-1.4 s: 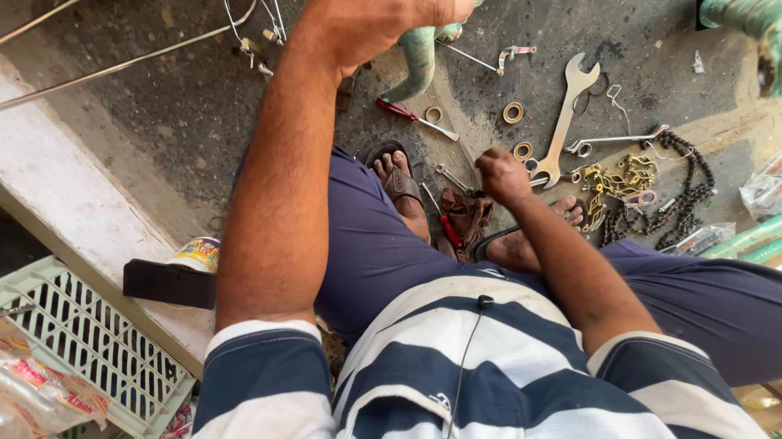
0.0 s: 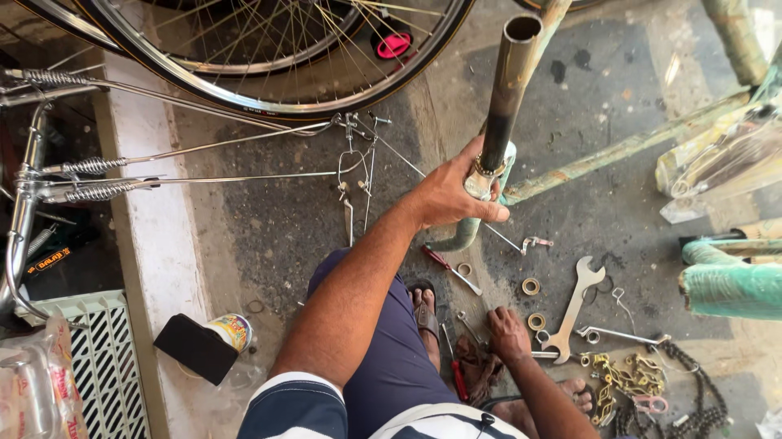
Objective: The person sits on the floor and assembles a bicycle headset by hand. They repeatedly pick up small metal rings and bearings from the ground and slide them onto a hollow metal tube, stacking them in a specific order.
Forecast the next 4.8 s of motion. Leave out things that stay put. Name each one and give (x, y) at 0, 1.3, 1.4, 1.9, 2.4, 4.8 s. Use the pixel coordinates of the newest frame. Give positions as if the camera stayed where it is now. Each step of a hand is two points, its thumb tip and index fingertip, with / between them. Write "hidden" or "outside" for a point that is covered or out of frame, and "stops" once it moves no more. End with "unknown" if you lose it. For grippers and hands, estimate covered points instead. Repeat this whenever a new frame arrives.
brown rag: (478, 366) (478, 366) (478, 366) (478, 366) (478, 366) (489, 395)
left hand: (503, 218)/(499, 129) (499, 222)/(497, 140) (499, 222)/(497, 143) (498, 222)/(496, 147) (496, 221)/(494, 149) unknown
right hand: (496, 329)/(490, 317) (503, 326)/(500, 316) (500, 327)/(499, 315) (499, 324)/(497, 313) (500, 323)/(495, 306) (484, 394)/(496, 399)

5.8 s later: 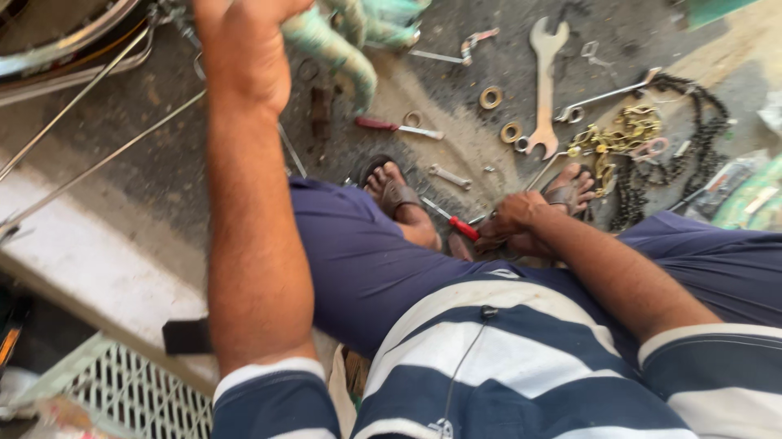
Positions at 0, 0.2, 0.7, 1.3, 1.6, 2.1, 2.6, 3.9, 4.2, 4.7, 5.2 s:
mint green bicycle fork with dark steerer tube: hidden outside outside outside outside outside (284, 61) (233, 33) (241, 21) (241, 18) outside
large flat open-ended wrench: (545, 88) (545, 88) (567, 68) (566, 79) stops
brass headset ring: (511, 132) (511, 132) (511, 132) (511, 132) (499, 117) (528, 127) (555, 136) stops
thin metal ring: (413, 119) (413, 119) (413, 119) (413, 119) (413, 119) (413, 119) (413, 119) hidden (409, 123) (430, 147) (448, 144)
long chrome ring spanner: (607, 95) (607, 95) (606, 89) (632, 82) stops
right hand: (497, 219)/(507, 214) (516, 165)/(519, 163) (567, 128)/(562, 113) (507, 147)/(520, 130) (490, 148)/(490, 123) (535, 122)/(545, 101) (480, 120)/(475, 109) (411, 149)/(412, 147) (430, 118)/(417, 121) (442, 139)/(437, 140) (426, 92)/(436, 74)

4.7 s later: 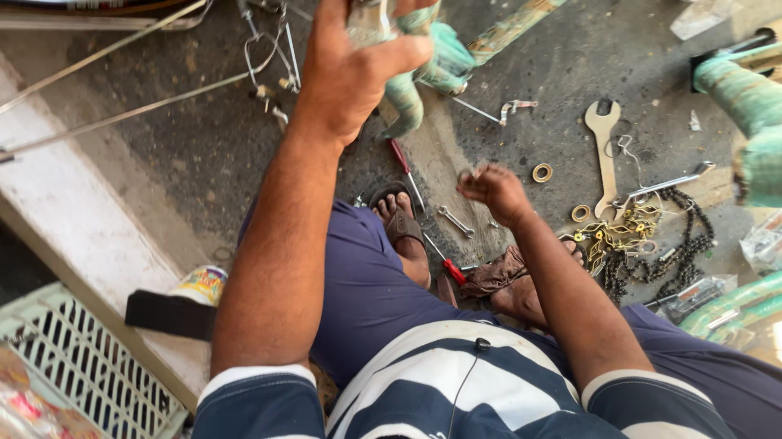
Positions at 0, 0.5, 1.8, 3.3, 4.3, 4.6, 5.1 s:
mint green bicycle fork with dark steerer tube: (376, 18) outside outside (428, 27) (449, 119) (450, 135) (470, 162)
brown rag: (494, 273) (494, 273) (494, 273) (672, 228) (664, 237) (652, 244) (652, 244)
left hand: (419, 48)/outside (407, 39)/outside outside (453, 76)/outside (476, 160)/(471, 91) (482, 171)/(462, 95) (493, 205)/(446, 109)
right hand: (480, 175)/(474, 173) (480, 124)/(495, 110) (449, 186)/(450, 173) (647, 221)/(662, 211) (658, 207)/(681, 191) (543, 214)/(552, 187) (472, 219)/(494, 178)

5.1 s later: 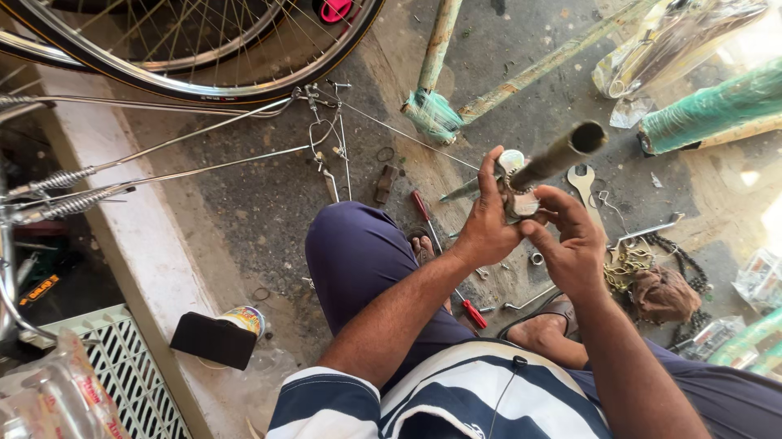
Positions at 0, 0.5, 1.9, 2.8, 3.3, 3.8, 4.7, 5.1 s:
mint green bicycle fork with dark steerer tube: (517, 185) (521, 190) (529, 190) stops
left hand: (539, 218)/(495, 148) (547, 218)/(499, 154) (553, 217)/(506, 160) (552, 217)/(509, 159) stops
right hand: (526, 227)/(538, 193) (543, 212)/(539, 200) (532, 225)/(556, 204) (538, 224)/(551, 206) (536, 224)/(549, 204) stops

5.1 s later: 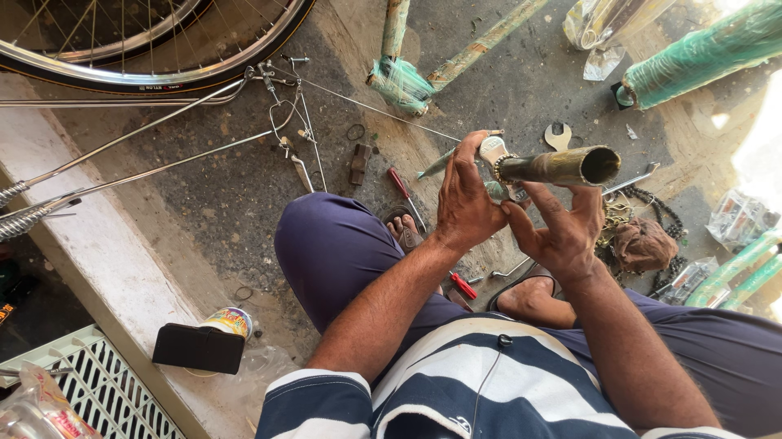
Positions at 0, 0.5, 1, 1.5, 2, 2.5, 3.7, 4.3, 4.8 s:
left hand: (528, 194)/(481, 136) (517, 192)/(480, 135) (512, 190)/(479, 136) (516, 189)/(480, 136) (528, 189)/(481, 138) (516, 190)/(481, 138) (521, 194)/(479, 138) (520, 198)/(477, 139) (515, 197)/(478, 142)
right hand: (505, 205)/(523, 178) (506, 205)/(520, 180) (505, 205)/(519, 183) (507, 205)/(514, 183) (504, 206)/(507, 185) (509, 206)/(519, 185) (505, 209)/(516, 189) (504, 207)/(523, 181) (500, 212)/(517, 186)

